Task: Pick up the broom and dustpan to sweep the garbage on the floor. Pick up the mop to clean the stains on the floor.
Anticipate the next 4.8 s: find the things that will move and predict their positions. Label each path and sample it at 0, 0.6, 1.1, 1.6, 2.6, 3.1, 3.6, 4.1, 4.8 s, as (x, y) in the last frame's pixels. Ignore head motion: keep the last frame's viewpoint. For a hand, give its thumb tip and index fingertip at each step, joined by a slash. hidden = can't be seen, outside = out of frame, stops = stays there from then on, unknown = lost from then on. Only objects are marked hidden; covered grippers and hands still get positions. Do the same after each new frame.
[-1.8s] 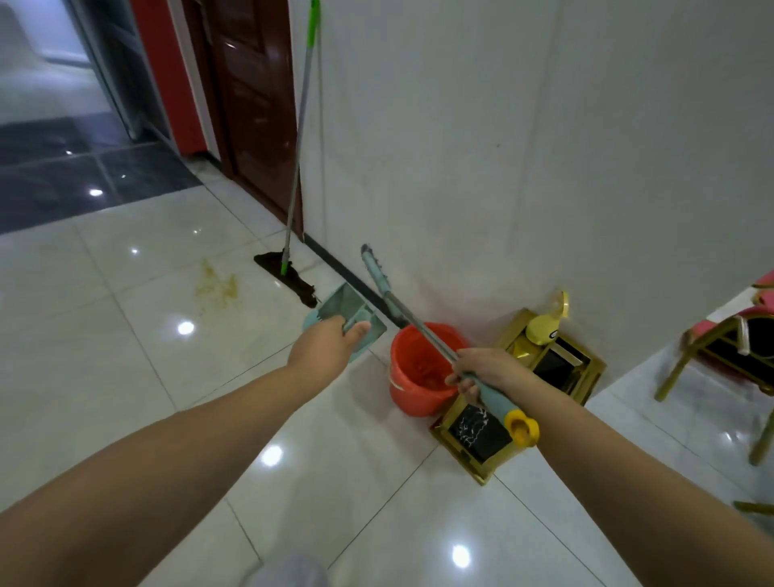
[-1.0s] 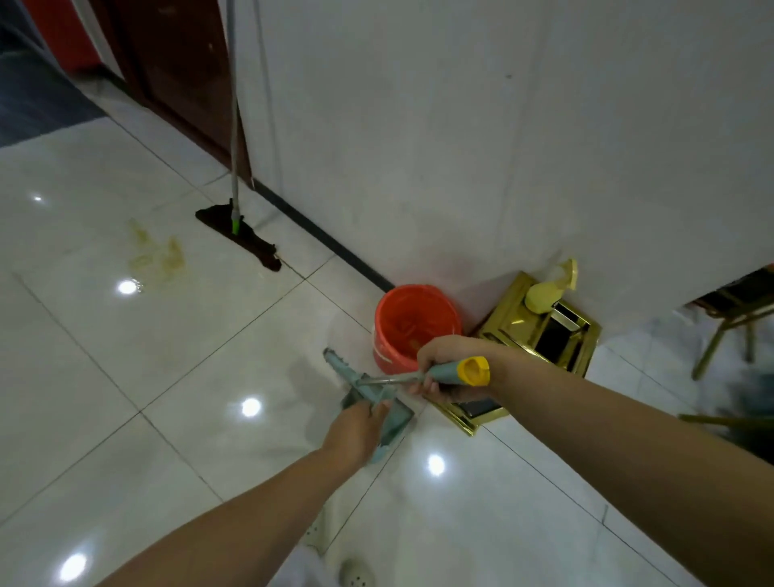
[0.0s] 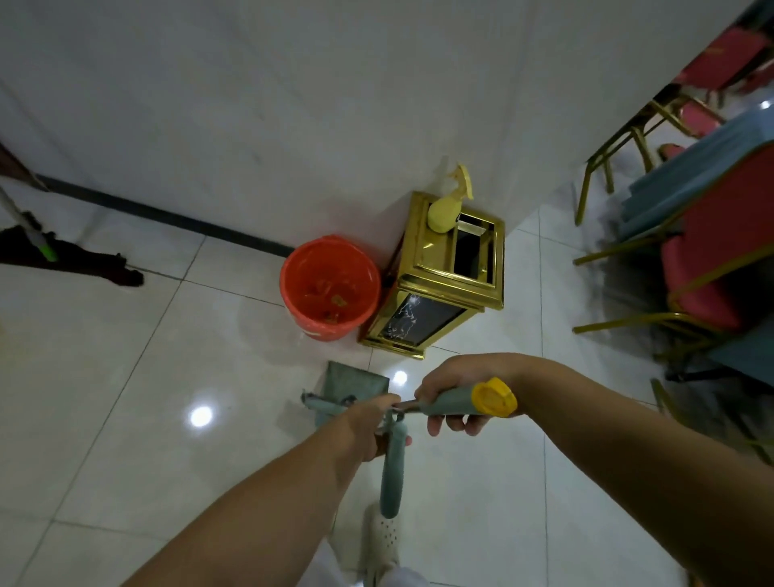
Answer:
teal broom with yellow-tipped handle: (411, 407) (395, 383) (359, 361) (377, 380) stops
teal long-handled dustpan: (356, 387) (359, 380) (393, 435) (331, 383) stops
green-handled mop with brown cloth: (17, 215) (17, 215) (17, 215) (17, 215) (17, 215) (17, 215) outside outside outside
left hand: (405, 402)/(407, 417) (407, 387)/(413, 390) (374, 365)/(404, 381) (269, 337)/(337, 342) outside outside outside outside outside
right hand: (420, 395)/(420, 416) (433, 376)/(435, 394) (409, 344)/(419, 370) (322, 316)/(349, 329) outside outside outside outside outside

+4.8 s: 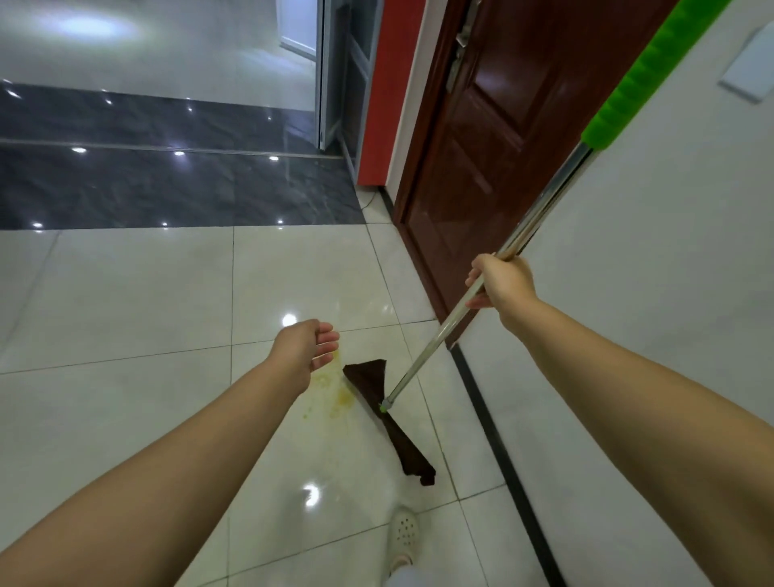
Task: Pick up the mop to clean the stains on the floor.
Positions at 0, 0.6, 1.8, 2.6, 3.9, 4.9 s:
green-handled mop with brown cloth: (498, 260) (410, 325) (424, 574) outside outside (380, 488)
left hand: (319, 330)/(332, 330) (266, 387)/(279, 390) (404, 546)/(417, 572) outside outside (388, 489)/(394, 494)
right hand: (475, 265)/(472, 271) (400, 323)/(399, 327) (426, 581)/(404, 569) outside outside (385, 546)/(389, 536)

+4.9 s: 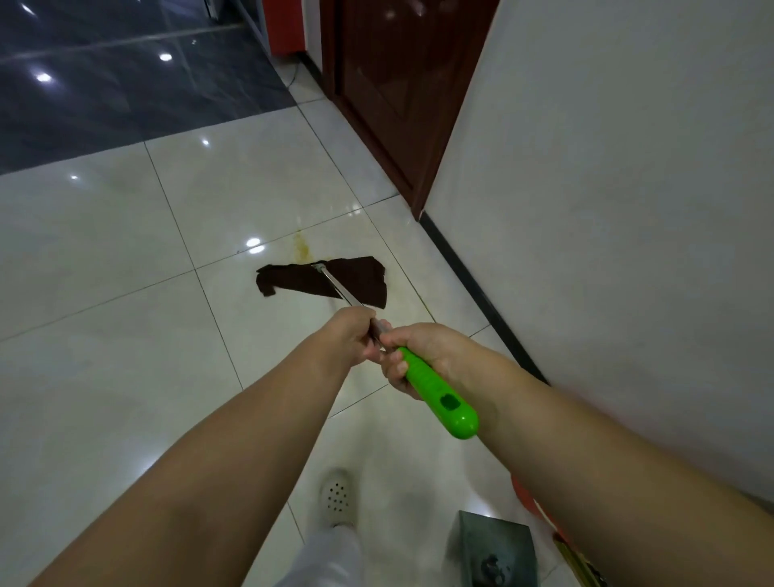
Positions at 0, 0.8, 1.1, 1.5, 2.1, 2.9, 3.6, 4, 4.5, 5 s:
green-handled mop with brown cloth: (365, 317) (437, 473) outside outside (434, 435) (408, 306) (500, 333) (497, 253) (445, 214) (448, 189)
left hand: (375, 319)/(381, 321) (443, 446)/(453, 460) (498, 586)/outside outside (424, 408)/(441, 437) (410, 311)/(418, 317) (520, 344)/(534, 354) (503, 263)/(513, 265) (437, 220)/(451, 222) (436, 196)/(446, 195)
right hand: (378, 351)/(379, 341) (478, 536)/(490, 564) outside outside (454, 483)/(461, 499) (429, 339)/(422, 327) (594, 391)/(546, 368) (566, 274)/(529, 265) (484, 226)/(458, 225) (486, 183)/(474, 176)

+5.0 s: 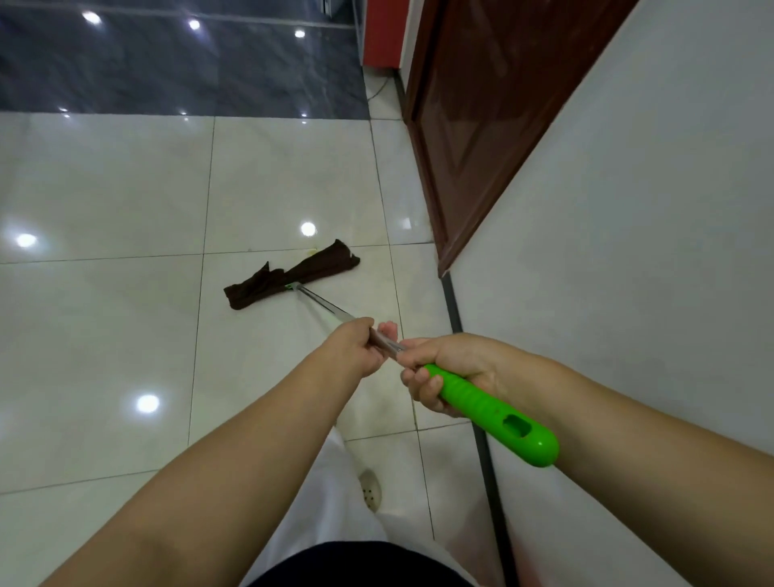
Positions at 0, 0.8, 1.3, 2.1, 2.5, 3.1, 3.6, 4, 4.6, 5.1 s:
green-handled mop with brown cloth: (369, 332) (284, 171) (324, 193) (493, 296) (436, 259) (332, 119) (325, 68) (314, 36) (300, 5) outside
left hand: (375, 321)/(382, 327) (295, 179)/(300, 184) (329, 198)/(334, 206) (488, 294)/(506, 298) (431, 258)/(440, 263) (335, 129)/(343, 137) (334, 83)/(343, 83) (319, 48)/(329, 54) (297, 26)/(308, 18) outside
right hand: (394, 360)/(382, 345) (299, 180)/(287, 162) (344, 203)/(331, 192) (553, 326)/(527, 304) (476, 278)/(459, 257) (354, 116)/(339, 104) (359, 48)/(345, 58) (351, 13)/(331, 23) outside outside

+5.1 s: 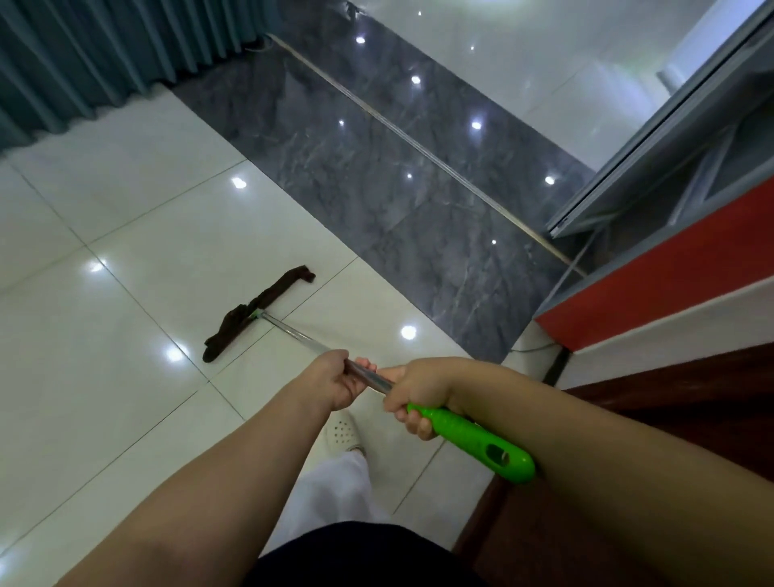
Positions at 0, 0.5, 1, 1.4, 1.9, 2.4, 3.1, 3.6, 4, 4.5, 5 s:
green-handled mop with brown cloth: (342, 362) (329, 257) (323, 210) (359, 208) (398, 160) (346, 186) (134, 206) (1, 231) outside outside outside
left hand: (348, 353)/(361, 360) (340, 261)/(352, 260) (320, 217)/(331, 212) (351, 217)/(363, 208) (382, 171)/(396, 161) (330, 199)/(343, 189) (137, 222)/(148, 211) (11, 245)/(22, 232) outside outside outside
right hand: (396, 402)/(367, 386) (379, 266)/(353, 263) (370, 204)/(335, 200) (407, 187)/(373, 198) (444, 130)/(426, 136) (386, 158)/(358, 170) (177, 172)/(157, 175) (41, 192)/(23, 216) outside outside outside

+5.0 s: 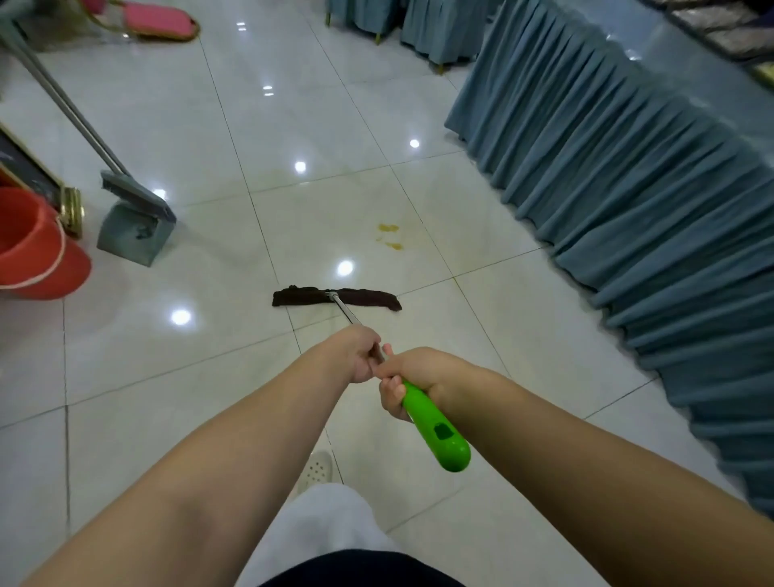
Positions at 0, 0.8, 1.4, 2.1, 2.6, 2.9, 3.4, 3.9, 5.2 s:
green-handled mop with brown cloth: (369, 341) (353, 259) (422, 235) (480, 166) (524, 175) (513, 163) (488, 108) (459, 71) (533, 104)
left hand: (376, 343)/(381, 346) (360, 271)/(364, 271) (427, 249)/(430, 250) (477, 179)/(480, 183) (521, 197)/(527, 193) (512, 181)/(519, 177) (488, 120)/(495, 117) (457, 85)/(463, 80) (527, 110)/(526, 118)
right hand: (376, 380)/(371, 357) (355, 279)/(359, 262) (419, 250)/(422, 232) (488, 173)/(492, 160) (554, 181)/(546, 170) (544, 167)/(525, 166) (514, 106)/(501, 105) (478, 68)/(465, 66) (573, 89)/(548, 93)

